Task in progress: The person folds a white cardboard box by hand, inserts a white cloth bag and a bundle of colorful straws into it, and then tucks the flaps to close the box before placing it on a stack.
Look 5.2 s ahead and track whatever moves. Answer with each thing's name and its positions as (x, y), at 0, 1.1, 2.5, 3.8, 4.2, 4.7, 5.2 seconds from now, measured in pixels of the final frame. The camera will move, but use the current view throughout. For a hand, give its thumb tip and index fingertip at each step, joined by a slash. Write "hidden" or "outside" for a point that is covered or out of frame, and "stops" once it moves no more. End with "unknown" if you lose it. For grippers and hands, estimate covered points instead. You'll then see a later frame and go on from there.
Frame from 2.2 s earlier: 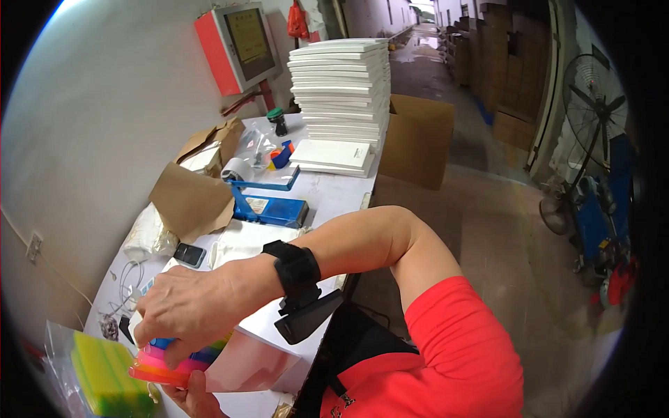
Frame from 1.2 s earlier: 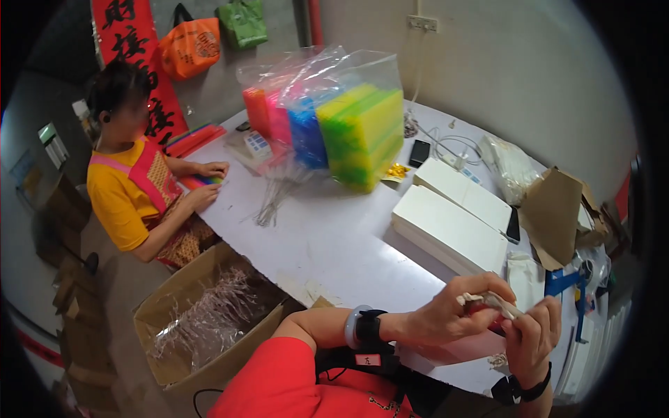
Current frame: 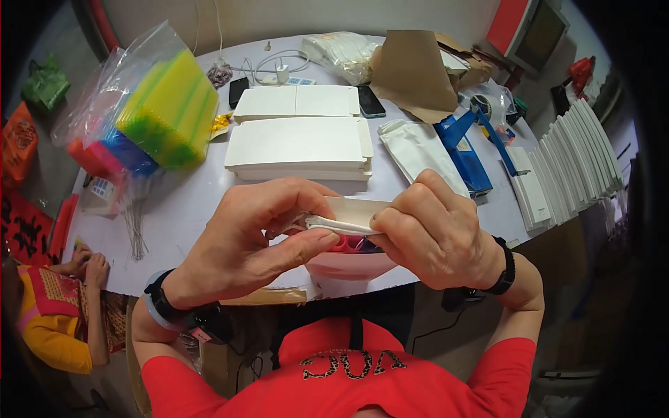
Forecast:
white cardboard box: (350, 256) (363, 242) (351, 224) (363, 233) (363, 232) (359, 217) (332, 194)
white cloth bag: (340, 225) (368, 216) (347, 196) (352, 211) (360, 211) (353, 206) hidden
left hand: (325, 236)/(322, 219) (342, 223)/(356, 211) (293, 208)/(270, 189) (312, 213)/(311, 206) (319, 213)/(317, 207) (311, 210)/(283, 190) (286, 185)/(277, 181)
right hand: (382, 225)/(382, 213) (391, 218)/(394, 207) (398, 188)/(382, 174) (391, 210)/(371, 193) (410, 205)/(378, 191) (407, 186)/(377, 173) (369, 184)/(361, 171)

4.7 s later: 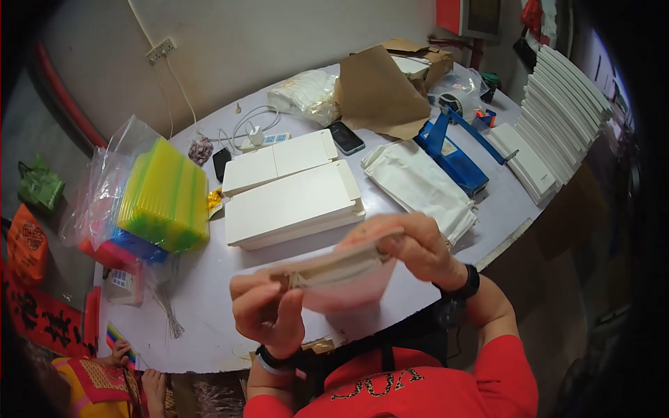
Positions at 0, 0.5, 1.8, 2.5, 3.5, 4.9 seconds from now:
white cardboard box: (345, 280) (317, 264) (322, 245) (319, 251) stops
left hand: (302, 283)/(271, 275) (277, 263)/(265, 267) (286, 239)/(292, 238) (275, 246)/(273, 241) (272, 233)/(274, 230) (280, 239)/(279, 232)
right hand: (382, 238)/(353, 233) (350, 244)/(336, 238) (344, 215)/(331, 205) (344, 226)/(333, 213) (354, 217)/(335, 197) (349, 217)/(350, 207)

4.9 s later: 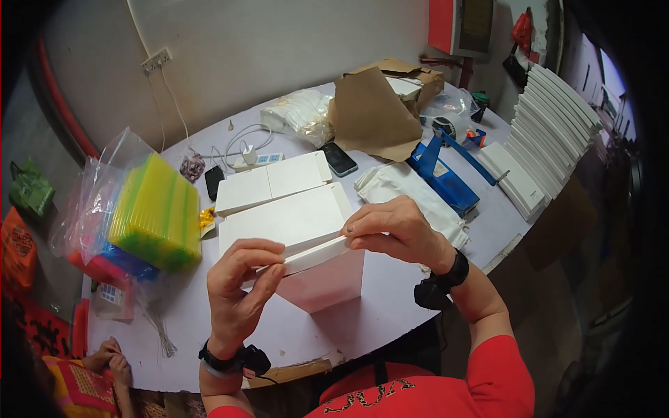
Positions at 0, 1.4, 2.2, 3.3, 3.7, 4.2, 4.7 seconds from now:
white cardboard box: (320, 278) (332, 283) (313, 294) (329, 291) (340, 284) (327, 275) (339, 267)
piece of clear tape: hidden hidden hidden hidden hidden (494, 165) (504, 188)
left hand: (283, 267)/(282, 260) (311, 282)/(307, 274) (300, 279)/(285, 272) (291, 275)/(289, 269) (332, 275)/(324, 264) (287, 273)/(283, 265) (289, 266)/(283, 256)
right hand: (351, 244)/(352, 235) (354, 267)/(354, 249) (339, 270)/(344, 257) (515, 169)/(514, 169) (489, 159)/(489, 168) (495, 157)/(501, 168) (502, 184)/(503, 193)

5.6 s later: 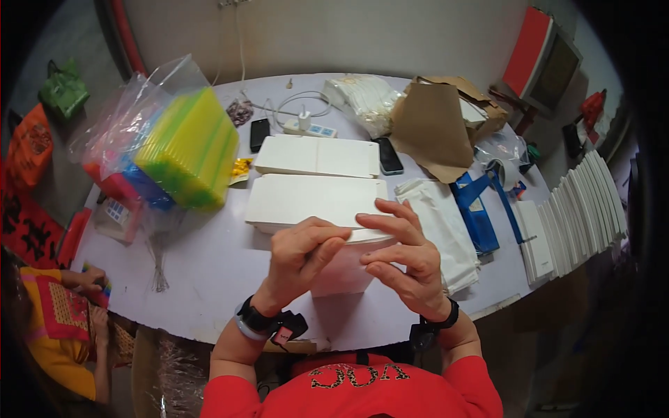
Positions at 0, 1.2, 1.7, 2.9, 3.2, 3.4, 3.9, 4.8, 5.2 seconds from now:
white cardboard box: (343, 265) (352, 271) (347, 273) (539, 242) (533, 236) stops
piece of clear tape: (358, 236) (354, 253) hidden hidden hidden hidden hidden hidden hidden
left hand: (341, 238)/(344, 230) (345, 262)/(343, 248) (335, 257)/(337, 244) (410, 264)/(410, 262) (394, 260)/(394, 260) (400, 262)/(399, 262) (400, 269)/(398, 269) (313, 223)/(296, 198) (334, 219)/(314, 197)
right hand: (368, 273)/(363, 265) (364, 243)/(400, 195) (358, 265)/(356, 240) (554, 271)/(546, 276) (545, 263)/(546, 271) (528, 255)/(543, 241) (521, 258)/(534, 237) (448, 230)/(445, 214) (383, 202)/(383, 187)

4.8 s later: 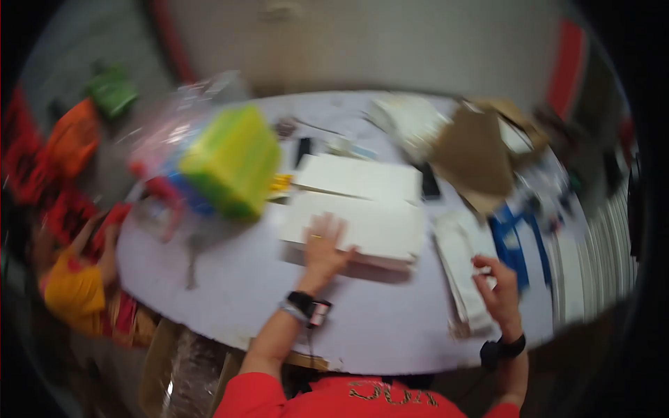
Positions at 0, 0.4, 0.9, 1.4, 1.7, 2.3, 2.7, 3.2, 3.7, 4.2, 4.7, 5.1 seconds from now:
white cardboard box: (358, 226) (358, 226) (360, 218) (392, 192) (381, 209) (393, 223) (378, 238) (367, 350) (362, 370) (368, 338) (362, 330) (359, 325)
flat white cardboard box blank: hidden hidden hidden hidden (368, 168) (391, 200) (389, 216) stops
left hand: (354, 245)/(342, 218) (375, 245)/(359, 220) (379, 242)/(363, 215) (345, 225)/(322, 201) (326, 233)/(309, 205) (372, 216)/(368, 189) (387, 200)/(377, 188) (366, 337)/(375, 323) (365, 376)/(368, 358) (378, 321)/(372, 321) (378, 310)/(376, 303) (358, 344)/(368, 317)
right hand: (483, 272)/(483, 255) (426, 233)/(429, 218) (433, 216)/(432, 212) (448, 228)/(447, 218) (438, 237)/(437, 225) (429, 251)/(428, 241) (423, 269)/(422, 259) (417, 350)/(408, 341) (404, 365)/(396, 365) (405, 340)/(419, 317) (368, 337)/(388, 306) (367, 332)/(379, 306)

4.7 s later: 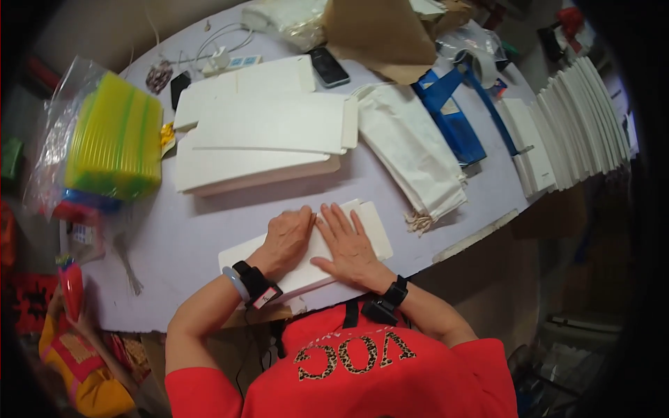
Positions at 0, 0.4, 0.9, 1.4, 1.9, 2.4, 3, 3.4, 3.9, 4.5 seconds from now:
white cardboard box: (308, 251) (302, 247) (309, 278) (328, 241) (300, 227) (303, 236) (310, 245) (290, 257) (295, 245) (309, 244)
left hand: (312, 225)/(307, 218) (309, 271)/(305, 238) (290, 266)/(286, 250) (277, 268)/(249, 249) (247, 239)/(220, 233) (182, 208)/(176, 195) (242, 233)/(225, 227) (237, 241)/(233, 229) (251, 229)/(244, 218) (278, 248)/(267, 236)
right hand: (315, 259)/(320, 216) (312, 254)/(310, 221) (367, 235)/(371, 205) (393, 214)/(424, 150) (367, 204)/(377, 166) (317, 201)/(322, 183) (341, 222)/(349, 212) (337, 216)/(335, 197) (344, 200)/(353, 190) (355, 230)/(376, 198)

